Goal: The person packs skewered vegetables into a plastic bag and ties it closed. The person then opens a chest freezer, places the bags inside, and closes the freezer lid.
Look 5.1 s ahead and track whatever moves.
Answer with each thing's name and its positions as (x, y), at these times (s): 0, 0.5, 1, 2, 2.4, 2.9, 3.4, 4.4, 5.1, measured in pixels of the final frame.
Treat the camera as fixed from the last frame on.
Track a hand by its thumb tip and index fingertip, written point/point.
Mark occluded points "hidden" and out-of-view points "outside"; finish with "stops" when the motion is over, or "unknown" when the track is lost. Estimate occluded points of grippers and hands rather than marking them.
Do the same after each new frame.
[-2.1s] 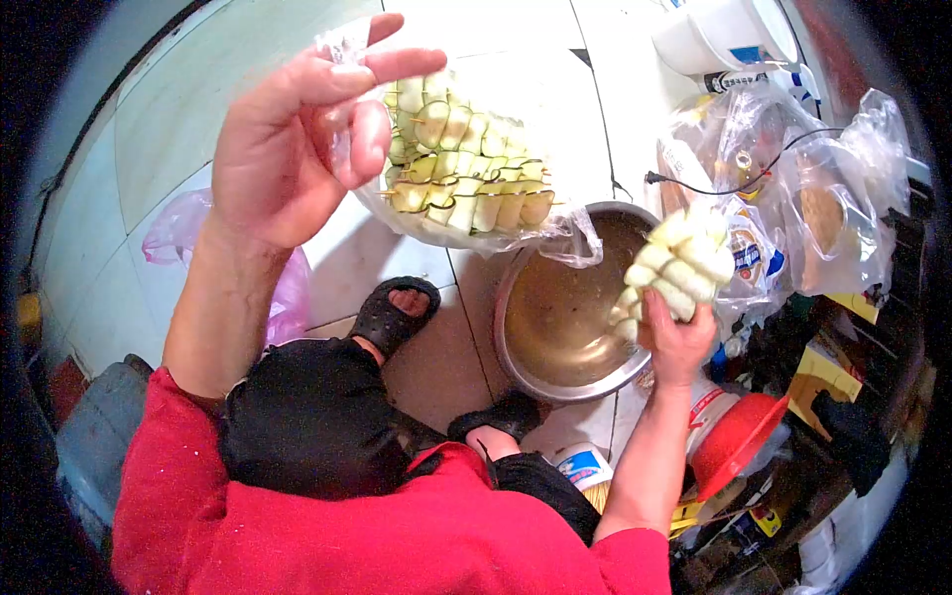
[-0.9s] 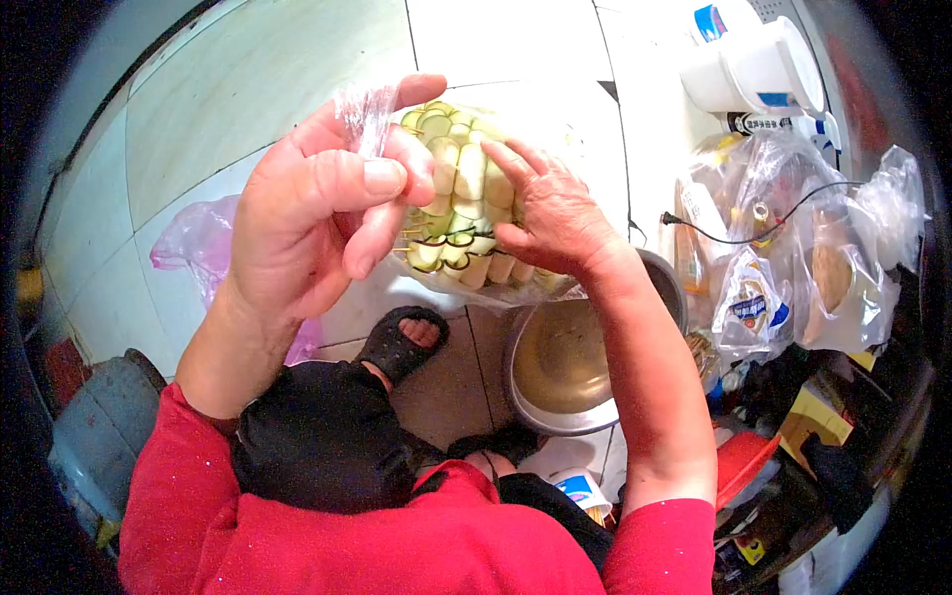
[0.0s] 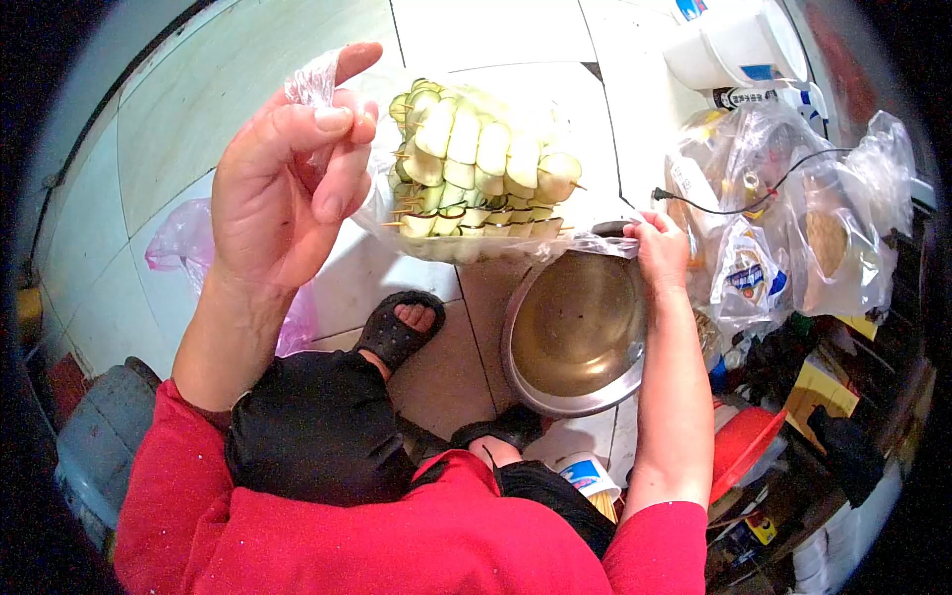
clear plastic bag of skewered eggplant slices: (479, 171) (470, 173) (451, 181) (466, 163) (466, 173) (449, 166) (451, 162) (499, 189) (465, 194)
bunch of skewered eggplant slices: (488, 146) (488, 146) (466, 151) (470, 139) (470, 139) (470, 139) (462, 142) (503, 193) hidden
left hand: (326, 111)/(379, 60) (312, 110)/(368, 61) (325, 119)/(370, 64) (337, 110)/(385, 65) (339, 115)/(381, 68) (325, 117)/(373, 72) (330, 110)/(375, 65) (316, 210)/(364, 107) (466, 292)/(471, 262)
right hand: (638, 222)/(633, 212) (679, 246)/(689, 223) (503, 199)/(519, 159) (514, 223)/(509, 192) (506, 246)/(505, 227) (521, 188)/(526, 175) (508, 176)/(510, 137) (689, 284)/(691, 237) (508, 298)/(504, 267)

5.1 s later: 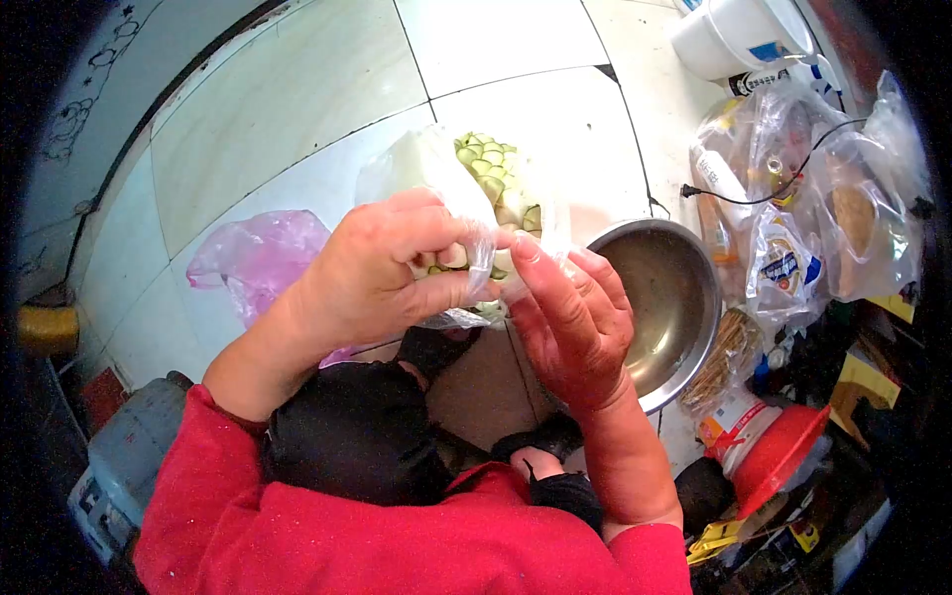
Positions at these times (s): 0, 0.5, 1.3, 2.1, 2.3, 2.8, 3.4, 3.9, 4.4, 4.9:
clear plastic bag of skewered eggplant slices: (469, 193) (465, 200) (464, 225) (462, 229) (461, 228) (460, 221) (462, 212) (462, 214) stops
left hand: (476, 286)/(480, 257) (478, 313)/(456, 309) (403, 176)/(403, 178) (400, 159)/(399, 159) (398, 153)/(399, 155) (407, 150)/(410, 151) (481, 277)/(500, 269) (467, 275)/(496, 250) (479, 275)/(491, 258) (490, 263)/(494, 268)
right hand: (520, 291)/(507, 257) (481, 296)/(478, 236) (512, 303)/(510, 296) (499, 314)/(511, 321) (500, 324)/(514, 329) (465, 301)/(482, 309) (451, 258)/(453, 258) (479, 273)/(477, 285) (499, 264)/(495, 273) (489, 288)/(500, 287)

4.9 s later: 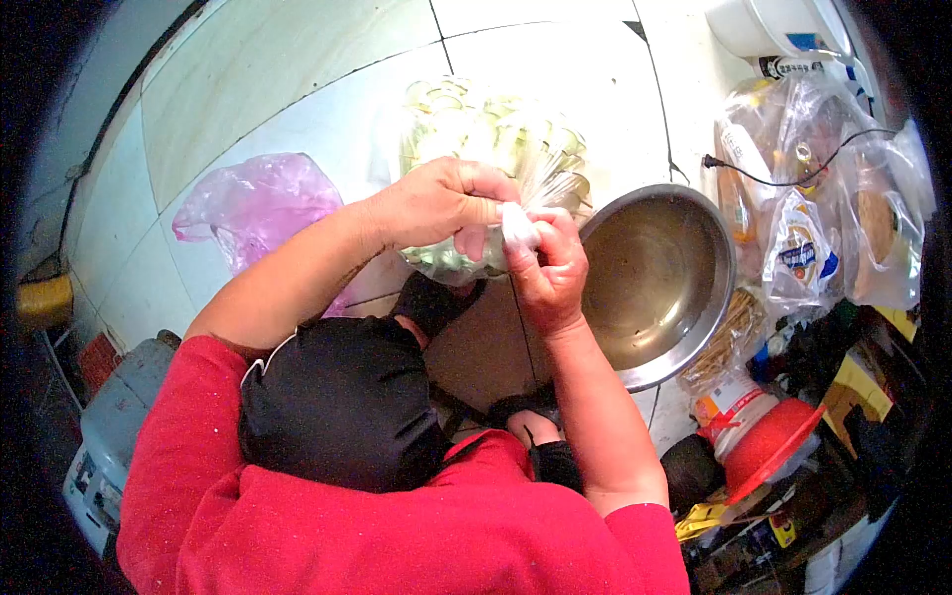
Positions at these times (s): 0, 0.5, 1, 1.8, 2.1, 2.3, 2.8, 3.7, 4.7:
clear plastic bag of skewered eggplant slices: (488, 156) (484, 160) (484, 160) (485, 157) (485, 149) (486, 150) (484, 162) (476, 153) (485, 114)
left hand: (509, 213)/(512, 219) (509, 224)/(507, 217) (509, 226)/(508, 223) (497, 231)/(512, 216) (506, 217)/(517, 205) (509, 200)/(531, 189) (480, 196)/(492, 192) (483, 227)/(489, 216) (429, 106)/(489, 112)
right hand: (505, 241)/(517, 240) (529, 260)/(529, 241) (526, 233)/(530, 178) (516, 223)/(530, 194) (515, 206)/(510, 177) (520, 192)/(510, 175) (507, 203)/(515, 203) (481, 223)/(492, 195) (919, 342)/(823, 135)

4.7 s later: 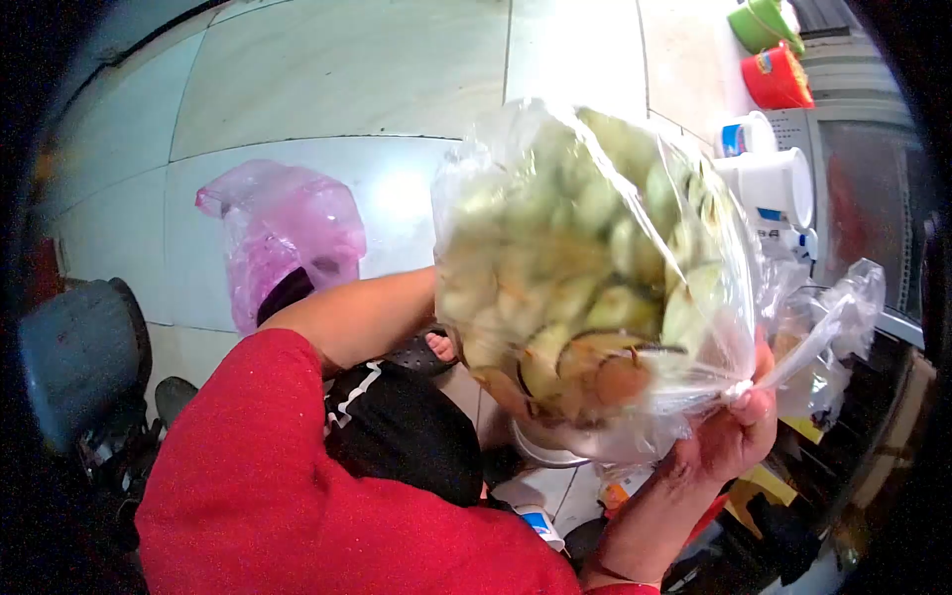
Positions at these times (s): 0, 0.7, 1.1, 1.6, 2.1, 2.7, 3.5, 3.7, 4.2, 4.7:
clear plastic bag of skewered eggplant slices: (595, 275) (726, 496) (670, 546) (603, 452) (569, 416) (552, 399) (574, 430) (579, 442) (623, 505) (648, 523)
left hand: (527, 230)/(557, 248) (753, 524)/(764, 456) outside (597, 480)/(625, 461) (554, 413)/(570, 394) (519, 393)/(506, 369) (526, 396)/(513, 385) (543, 405)/(538, 391) (645, 486)/(639, 474) (721, 548)/(744, 523)
right hand: (744, 385)/(732, 337) (660, 494)/(665, 475) (596, 504)/(597, 487) (593, 434)/(590, 418) (577, 410)/(572, 395) (585, 408)/(578, 394) (633, 457)/(640, 452) (644, 466)/(648, 462) (669, 531)/(678, 528) (692, 549)/(697, 550)

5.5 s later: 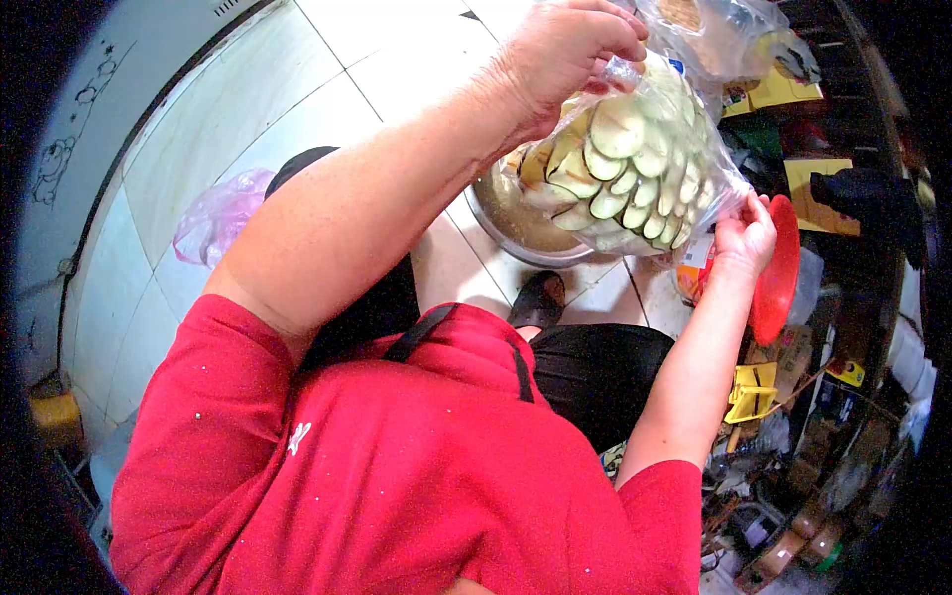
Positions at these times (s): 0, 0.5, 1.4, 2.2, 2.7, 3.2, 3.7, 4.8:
clear plastic bag of skewered eggplant slices: (622, 164) (623, 161) (623, 149) (605, 165) (618, 162) (628, 164) (629, 163) (678, 199)
left hand: (628, 47)/(637, 38) (637, 37)/(644, 40) (644, 30)/(646, 42) (654, 38)/(653, 47) (639, 36)/(636, 47) (629, 30)/(624, 40) (630, 30)/(622, 39) (607, 67)/(598, 73)
right hand: (750, 195)/(760, 197) (738, 194)/(747, 190) (729, 188)/(734, 184) (677, 185)/(671, 175) (697, 194)/(694, 174) (716, 195)/(720, 173) (715, 194)/(718, 172) (771, 197)/(786, 186)

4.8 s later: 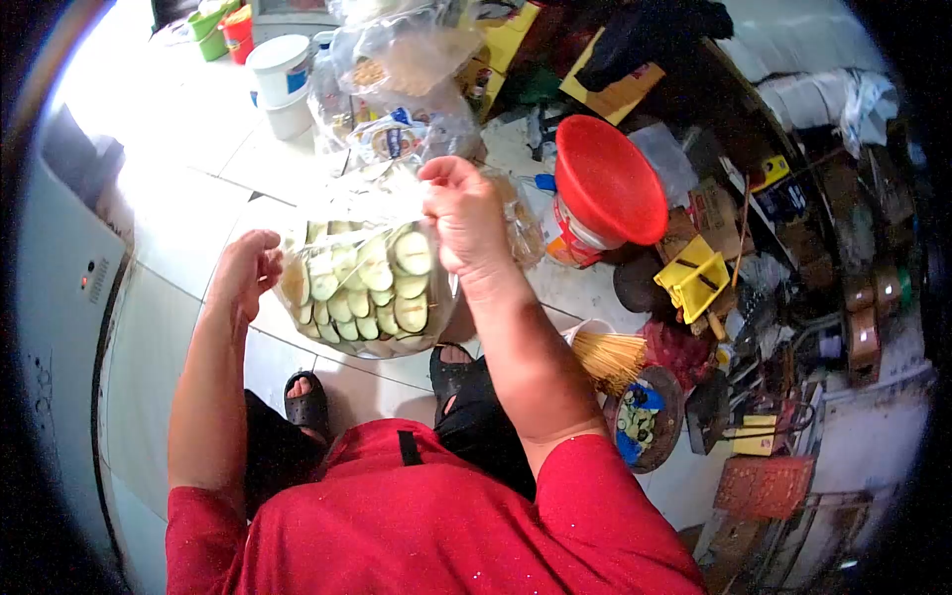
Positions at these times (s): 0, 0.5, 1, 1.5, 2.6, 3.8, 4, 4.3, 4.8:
clear plastic bag of skewered eggplant slices: (364, 275) (391, 283) (392, 304) (357, 322) (321, 333) (327, 308) (327, 311) (311, 286) (288, 288)
left hand: (271, 236)/(274, 241) (313, 262)/(313, 258) (358, 287)/(350, 240) (332, 273)/(327, 246) (255, 322)/(249, 311) (209, 291)/(209, 267) (199, 284)/(200, 251) (183, 280)/(177, 254) (198, 251)/(193, 249)
right hand: (420, 198)/(423, 176) (406, 202)/(415, 186) (350, 235)/(347, 226) (326, 252)/(319, 248) (385, 294)/(381, 307) (399, 307)/(381, 316) (407, 300)/(386, 307) (424, 261)/(398, 262) (411, 244)/(422, 200)

